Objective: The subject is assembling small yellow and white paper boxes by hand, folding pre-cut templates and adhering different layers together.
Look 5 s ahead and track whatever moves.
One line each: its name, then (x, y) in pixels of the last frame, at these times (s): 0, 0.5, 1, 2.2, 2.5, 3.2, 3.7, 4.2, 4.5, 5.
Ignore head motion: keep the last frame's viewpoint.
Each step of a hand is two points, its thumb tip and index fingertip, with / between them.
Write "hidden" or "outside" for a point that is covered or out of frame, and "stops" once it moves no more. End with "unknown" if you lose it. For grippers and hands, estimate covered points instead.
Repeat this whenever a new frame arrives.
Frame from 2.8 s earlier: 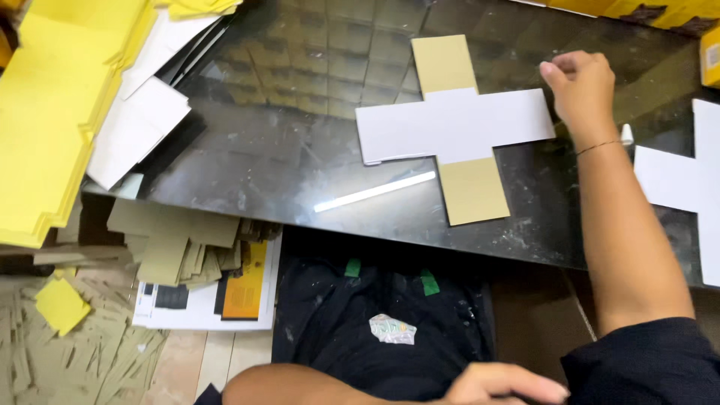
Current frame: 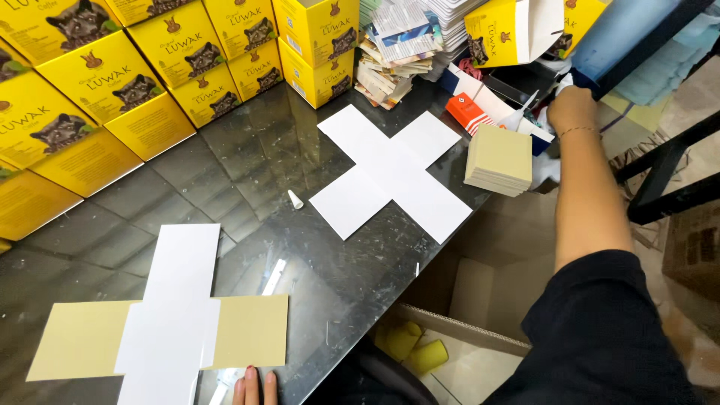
cross-shaped tan and white cardboard box template: (167, 335) (167, 335) (167, 335) (162, 331) (154, 338) (136, 388) (130, 394) (124, 400) (133, 395) outside
red utility knife: hidden hidden (552, 107) (384, 316) outside outside outside outside outside outside
right hand: (558, 102)/(562, 106) (549, 98)/(553, 99) (557, 91)/(579, 90) (388, 203)/(378, 178) (243, 382)/(233, 370) outside outside outside outside outside

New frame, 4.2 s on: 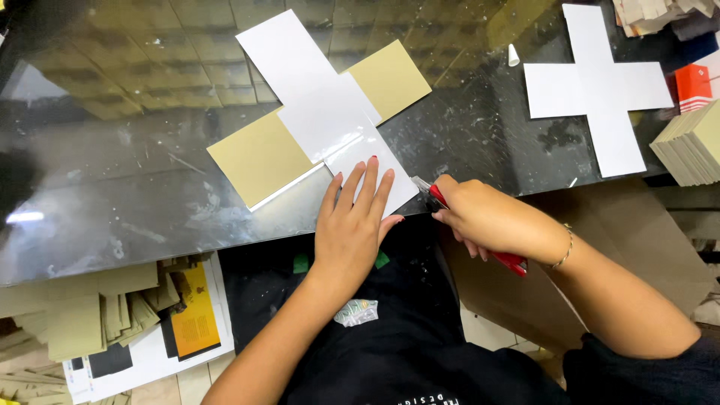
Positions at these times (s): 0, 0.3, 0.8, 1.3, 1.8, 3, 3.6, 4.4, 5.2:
cross-shaped tan and white cardboard box template: (327, 116) (331, 119) (317, 121) (319, 120) (315, 121) (355, 153) (332, 193) stops
red utility knife: (475, 228) (526, 262) (463, 237) (457, 258) (514, 190) (499, 132) stops
white die-cut sticker sheet: hidden hidden hidden hidden hidden hidden (307, 198) (294, 215) (280, 213)
yellow sticker backing paper: hidden hidden hidden hidden hidden outside (307, 198) (292, 238) (276, 212)
left hand: (404, 216)/(392, 171) (402, 216)/(392, 174) (383, 225)/(387, 186) (385, 222)/(391, 188) (379, 225)/(383, 183) outside (209, 164)/(222, 160) (279, 268)/(292, 245) (298, 274)/(298, 245)
right hand: (437, 217)/(447, 222) (481, 242)/(490, 246) (435, 221)/(419, 178) (423, 229)/(405, 190) (496, 157)/(488, 109) (409, 191)/(392, 150) (361, 177)/(368, 97) (298, 255)/(295, 252) (311, 258)/(309, 262)

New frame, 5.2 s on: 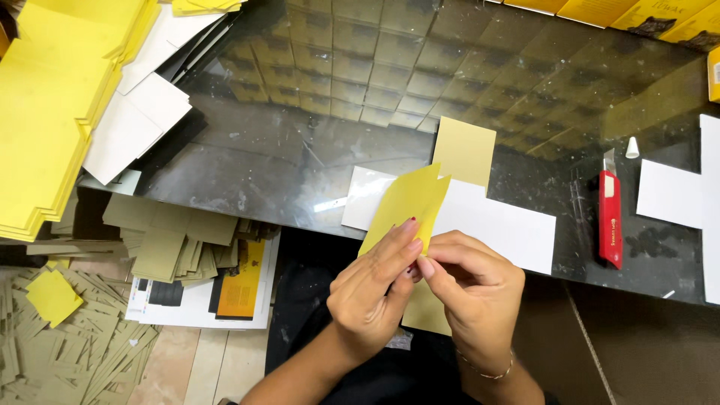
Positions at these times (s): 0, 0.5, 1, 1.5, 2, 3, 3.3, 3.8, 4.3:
white die-cut sticker sheet: (407, 214) (401, 212) (398, 209) (404, 211) (405, 211) (408, 204) (430, 196) (396, 172) (422, 192)
yellow sticker backing paper: (405, 211) (399, 209) (396, 207) (402, 208) (404, 209) (406, 204) (419, 204) (390, 170) (389, 184)
left hand: (409, 266)/(417, 243) (405, 266)/(415, 241) (399, 259)/(409, 238) (397, 255)/(404, 238) (398, 256)/(405, 239) (397, 250)/(399, 237) (384, 228)/(389, 228) (386, 222)/(383, 227) (355, 212)/(354, 216)
right hand: (417, 259)/(413, 262) (416, 253)/(410, 254) (412, 252)/(406, 253) (408, 259)/(399, 254) (410, 258)/(399, 255) (411, 248)/(404, 246) (400, 228)/(399, 234) (390, 217)/(407, 214) (426, 199)/(426, 195)

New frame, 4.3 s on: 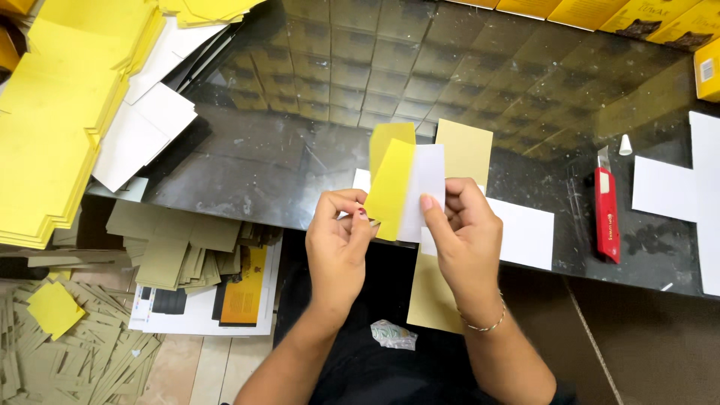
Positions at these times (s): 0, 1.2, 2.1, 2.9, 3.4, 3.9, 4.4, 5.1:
cross-shaped tan and white cardboard box template: (461, 214) (461, 214) (461, 214) (509, 149) (476, 149) (476, 149) (476, 149) (480, 138)
white die-cut sticker sheet: (423, 189) (387, 171) (315, 145) (301, 150) (337, 148) (329, 163) stops
yellow sticker backing paper: (391, 182) (388, 210) (332, 174) (336, 178) (359, 188) (361, 185) (363, 179) (368, 180)
left hand: (359, 210)/(358, 214) (351, 185)/(350, 148) (279, 179)/(264, 135) (281, 189)/(255, 146) (325, 185)/(300, 154) (313, 198)/(288, 172) (358, 229)/(352, 204) (363, 228)/(358, 203)
right hand: (428, 196)/(427, 192) (403, 170)/(403, 115) (451, 151)/(435, 110) (609, 184)/(613, 163) (357, 173)/(336, 160) (372, 200)/(358, 193) (384, 210)/(364, 192) (427, 156)/(429, 99)

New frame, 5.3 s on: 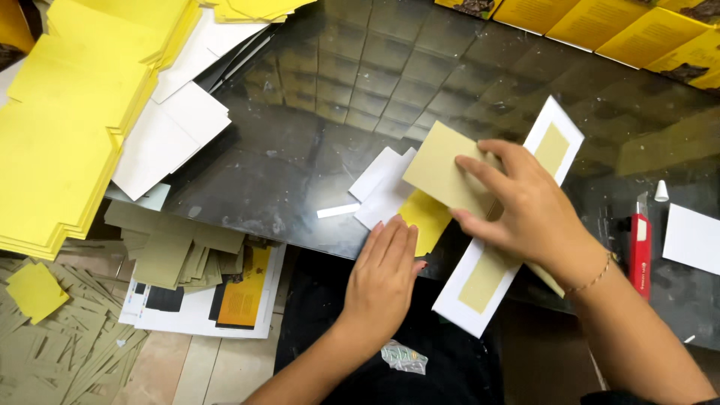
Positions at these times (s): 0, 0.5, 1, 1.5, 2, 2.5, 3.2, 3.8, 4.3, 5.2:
cross-shaped tan and white cardboard box template: (512, 214) (477, 237) (474, 232) (471, 232) (469, 232) (471, 233) (470, 235) (472, 235) (475, 237) (493, 242)
white die-cut sticker sheet: (382, 186) (390, 183) (387, 182) (386, 183) (387, 183) (385, 182) (386, 182) (386, 181) (388, 182) (416, 173)
yellow sticker backing paper: (424, 219) (448, 170) (446, 169) (443, 168) (443, 169) (441, 169) (442, 170) (442, 171) (444, 171) (439, 210)
left hand: (425, 260)/(416, 228) (428, 263)/(423, 245) (424, 263)/(422, 240) (423, 263)/(423, 240) (420, 269)/(422, 242) (399, 275)/(420, 246) (398, 277)/(420, 246) (401, 277)/(420, 247) (401, 278)/(422, 250) (383, 202)/(427, 185)
right hand: (457, 213)/(462, 161) (424, 239)/(431, 198) (424, 236)/(430, 195) (423, 235)/(428, 195) (421, 236)/(425, 196) (421, 236)/(425, 196) (420, 235)/(425, 197) (420, 235)/(425, 198) (420, 235)/(426, 199) (603, 287)/(594, 288)

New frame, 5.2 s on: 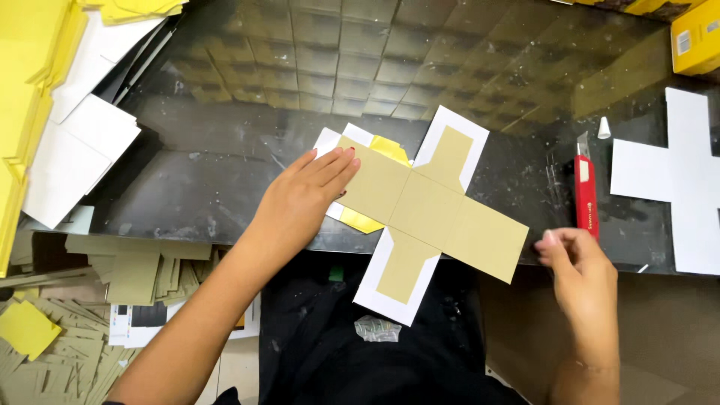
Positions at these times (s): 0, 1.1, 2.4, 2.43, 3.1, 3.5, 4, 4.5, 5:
white die-cut sticker sheet: (343, 152) (345, 154) (349, 179) (349, 179) (346, 184) (347, 180) stops
yellow sticker backing paper: (374, 186) (379, 185) (534, 301) (537, 326) hidden hidden hidden hidden hidden
left hand: (316, 188)/(356, 162) (338, 185)/(359, 162) (339, 188)/(356, 164) (340, 188)/(356, 164) (355, 166)/(365, 121) (355, 167)/(356, 135) (354, 160)/(352, 139) (338, 158)/(349, 145) (336, 214)/(338, 198)
right hand: (543, 234)/(538, 237) (550, 229)/(534, 219) (578, 316)/(573, 328) (592, 338)/(586, 349) (388, 155)/(392, 132) (383, 154)/(384, 148) (375, 155)/(381, 159) (403, 188)/(391, 161) (381, 223)/(378, 206)

